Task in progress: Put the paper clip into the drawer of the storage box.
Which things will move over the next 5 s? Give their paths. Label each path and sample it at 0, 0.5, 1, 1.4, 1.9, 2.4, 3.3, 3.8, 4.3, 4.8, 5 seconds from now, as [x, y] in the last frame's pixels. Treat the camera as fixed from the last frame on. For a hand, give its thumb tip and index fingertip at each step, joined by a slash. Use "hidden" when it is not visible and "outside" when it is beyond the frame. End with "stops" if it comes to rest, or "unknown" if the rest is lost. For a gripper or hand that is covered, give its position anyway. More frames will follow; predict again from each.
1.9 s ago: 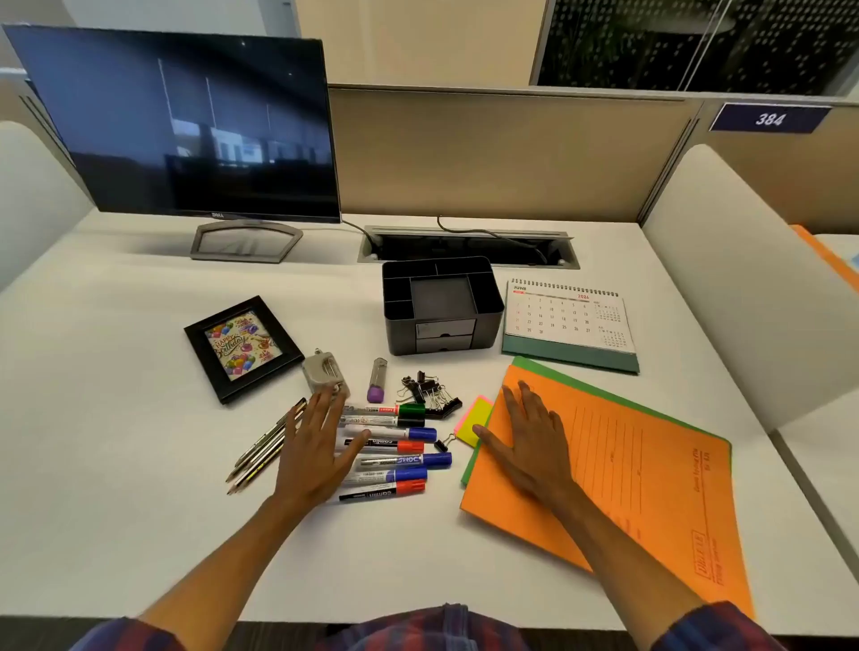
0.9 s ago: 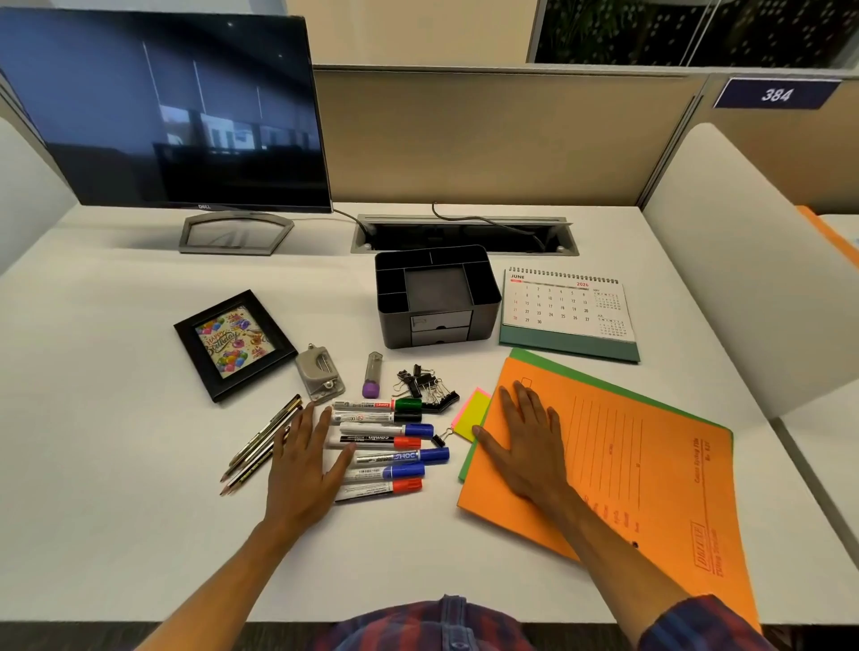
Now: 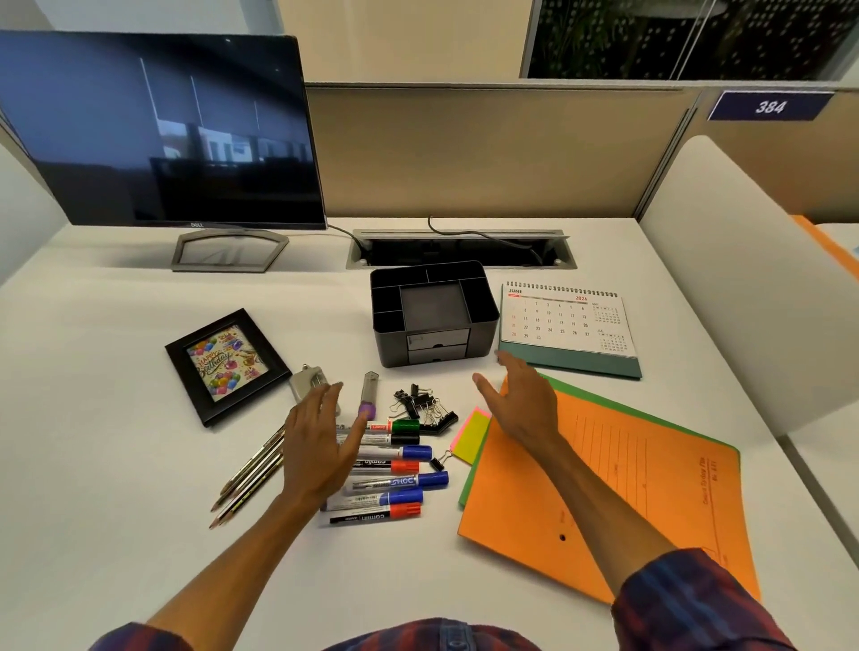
black desk organizer box: [434, 313] [434, 313] [433, 303] [432, 288] [432, 277] stops
clear plastic drawer: [438, 340] [438, 340] [438, 340] [438, 340] [438, 340] [438, 340] [438, 340] [432, 299] [432, 302] [431, 320] [432, 325]
left hand: [363, 412]/[340, 389] [383, 344]/[375, 321] [378, 319]/[381, 319] [377, 297]/[380, 299] [378, 285]/[380, 285] [376, 278]/[378, 279] [387, 282]/[384, 278] [386, 284]/[384, 278] [383, 288]/[382, 276] [384, 312]/[374, 272] [383, 324]/[367, 283]
right hand: [477, 374]/[498, 352] [480, 329]/[498, 303] [480, 320]/[490, 311] [488, 323]/[487, 302] [486, 317]/[488, 280] [476, 311]/[484, 276] [427, 314]/[430, 304] [427, 301]/[419, 306] [428, 298]/[419, 305] [427, 326]/[444, 332] [429, 343]/[448, 344]

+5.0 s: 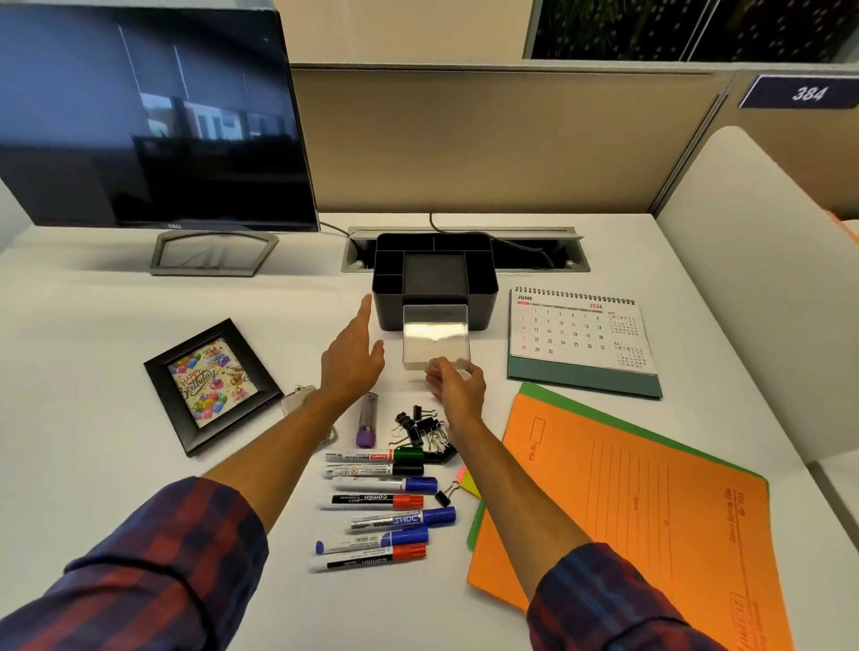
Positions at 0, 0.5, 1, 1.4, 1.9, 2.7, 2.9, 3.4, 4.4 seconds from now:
clear plastic drawer: [436, 338] [440, 354] stops
black binder clip: hidden hidden hidden hidden [454, 445] [440, 375] [438, 368] [444, 373] [444, 373]
left hand: [382, 341]/[364, 295] [368, 394]/[358, 369] [344, 453]/[340, 426] [323, 497]/[324, 467] [315, 511]/[316, 466] [315, 501]/[317, 464] [314, 502]/[316, 463] [316, 507]/[314, 466] [320, 508]/[315, 465]
right hand: [434, 361]/[454, 360] [442, 368]/[465, 372] [452, 386]/[474, 379] [450, 433]/[452, 414] [456, 451]/[445, 432] [447, 378]/[446, 372] [444, 363]/[445, 357] [429, 438]/[430, 435] [431, 432]/[431, 423]

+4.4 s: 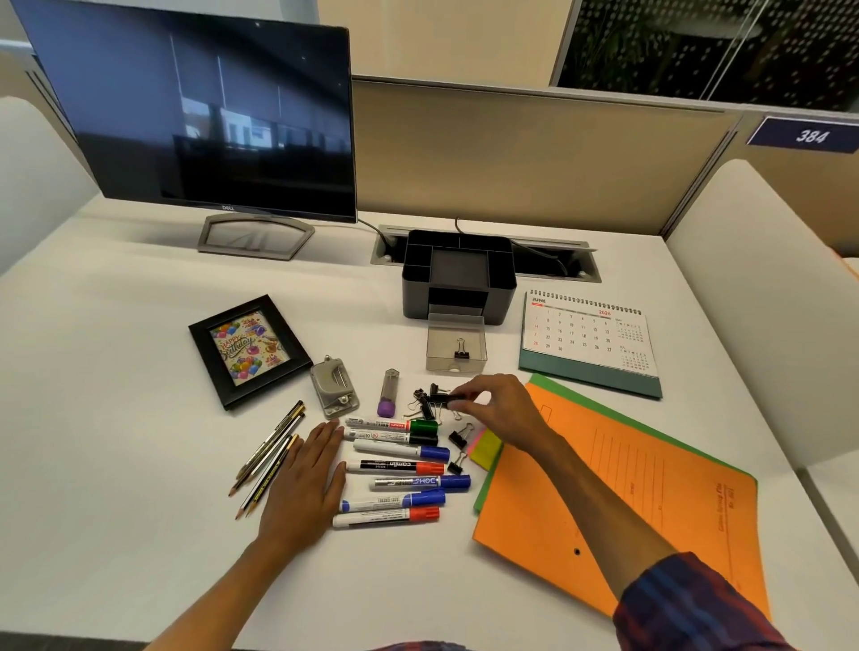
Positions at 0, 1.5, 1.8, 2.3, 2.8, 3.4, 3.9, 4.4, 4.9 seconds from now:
black binder clip: [447, 397] [436, 349] stops
black binder clip: hidden [453, 383] [457, 335] [450, 350] stops
black binder clip: hidden hidden hidden hidden hidden [436, 390] [435, 388] [450, 352] [451, 340]
right hand: [448, 403]/[449, 396] [446, 386]/[452, 378] [453, 337]/[458, 322] [433, 392]/[432, 386] [430, 406]/[433, 395] [453, 336]/[457, 321] [430, 394]/[430, 377] [440, 357]/[442, 349] [431, 364]/[432, 358]

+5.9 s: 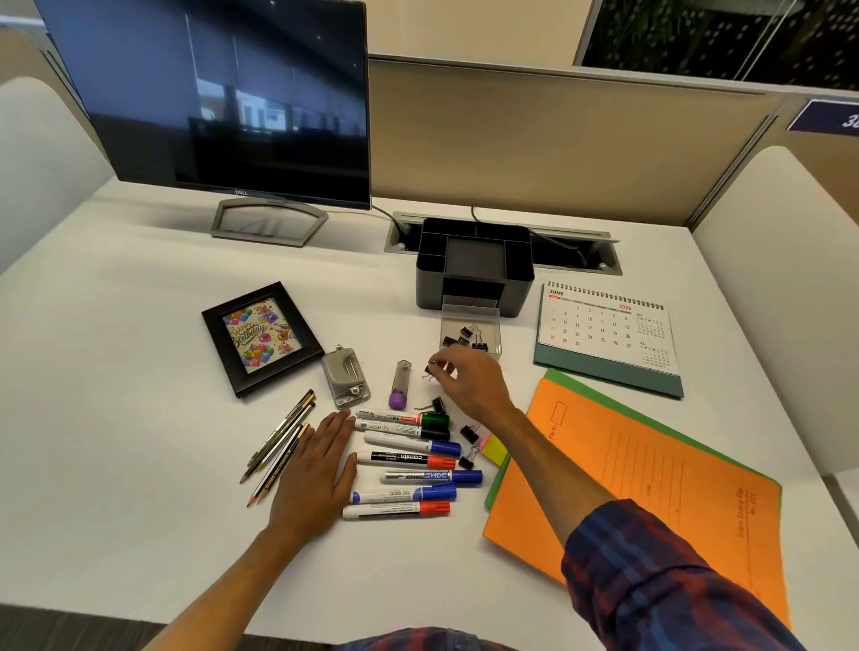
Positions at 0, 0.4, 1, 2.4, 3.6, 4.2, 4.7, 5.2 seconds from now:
black binder clip: [431, 369] [468, 331] hidden hidden hidden hidden hidden hidden
black binder clip: [438, 405] [438, 405] [433, 404] [468, 331] hidden hidden hidden hidden
black binder clip: [470, 434] [470, 434] [470, 434] [470, 434] [467, 403] [477, 328] hidden hidden
right hand: [432, 363]/[431, 360] [470, 323]/[471, 315] [427, 397]/[433, 392] [474, 341]/[476, 329] [459, 414]/[465, 398] [472, 326]/[486, 300] [469, 403]/[466, 396] [463, 452]/[463, 445]

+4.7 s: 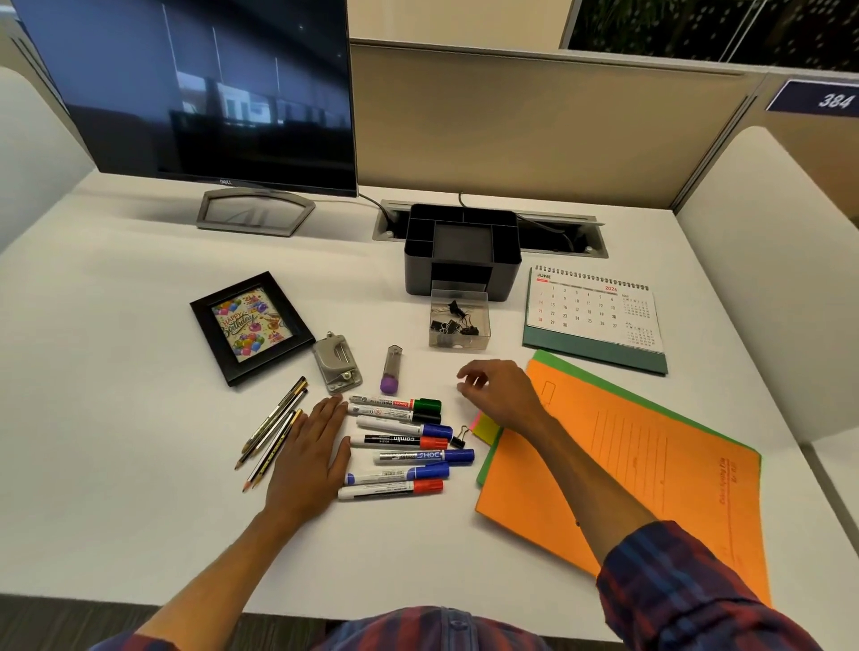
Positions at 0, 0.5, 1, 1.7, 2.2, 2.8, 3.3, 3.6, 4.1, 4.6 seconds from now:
clear plastic drawer: [459, 318] [459, 318] [459, 318] [459, 318] [459, 318] [459, 318] [459, 318] [462, 318] [459, 311] [464, 291]
black binder clip: [458, 440] [457, 441] [455, 441] [467, 408] [470, 314] hidden hidden hidden hidden hidden
left hand: [345, 439]/[341, 402] [345, 440]/[341, 403] [346, 439]/[342, 403] [346, 439]/[342, 404] [347, 437]/[342, 403] [348, 435]/[343, 405] [355, 389]/[353, 390] [382, 363]/[381, 364] [441, 338]/[429, 318] [445, 313]/[433, 299]
right hand: [460, 385]/[457, 378] [455, 432]/[455, 426] [452, 441]/[453, 434] [459, 405]/[462, 400] [473, 308]/[474, 305] [478, 323]/[486, 313] [488, 326]/[495, 322] [493, 330]/[486, 334] [491, 323]/[483, 327] [495, 307]/[489, 309]

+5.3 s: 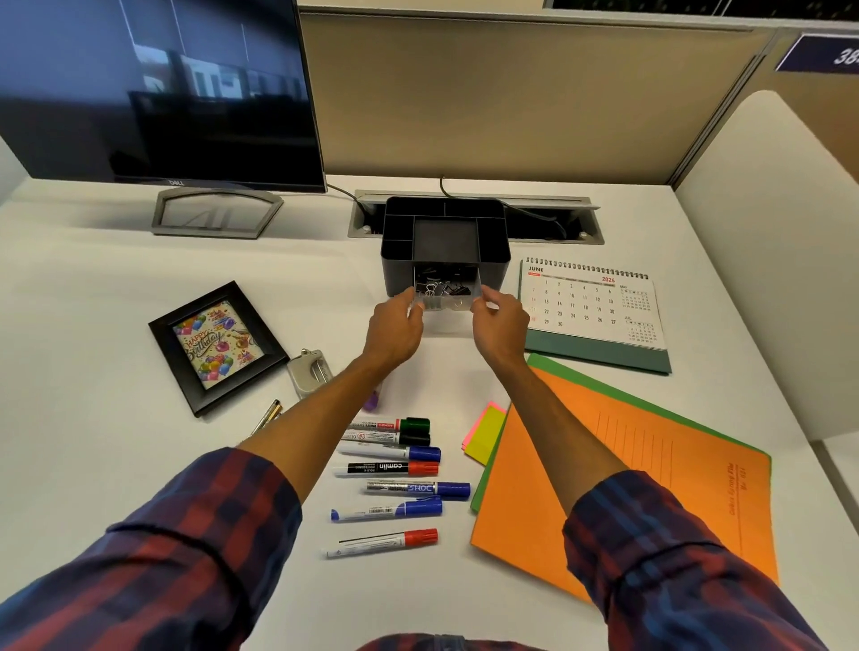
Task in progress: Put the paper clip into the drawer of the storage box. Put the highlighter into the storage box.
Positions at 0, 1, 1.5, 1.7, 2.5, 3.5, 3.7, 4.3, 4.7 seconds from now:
purple-capped highlighter: [372, 399] [372, 399] [372, 399] [372, 399] [373, 384] [407, 247] [405, 242] [391, 260] [391, 260]
left hand: [418, 301]/[411, 288] [413, 280]/[411, 276] [378, 358]/[375, 345] [372, 390]/[364, 369] [317, 460]/[326, 426] [319, 471]/[317, 430] stops
right hand: [481, 296]/[485, 287] [456, 303]/[460, 288] [419, 362]/[417, 351] [402, 377]/[401, 361] [364, 405]/[365, 382] [409, 247]/[423, 238] [407, 234]/[417, 232] [393, 325]/[396, 312] [397, 417]/[397, 413]

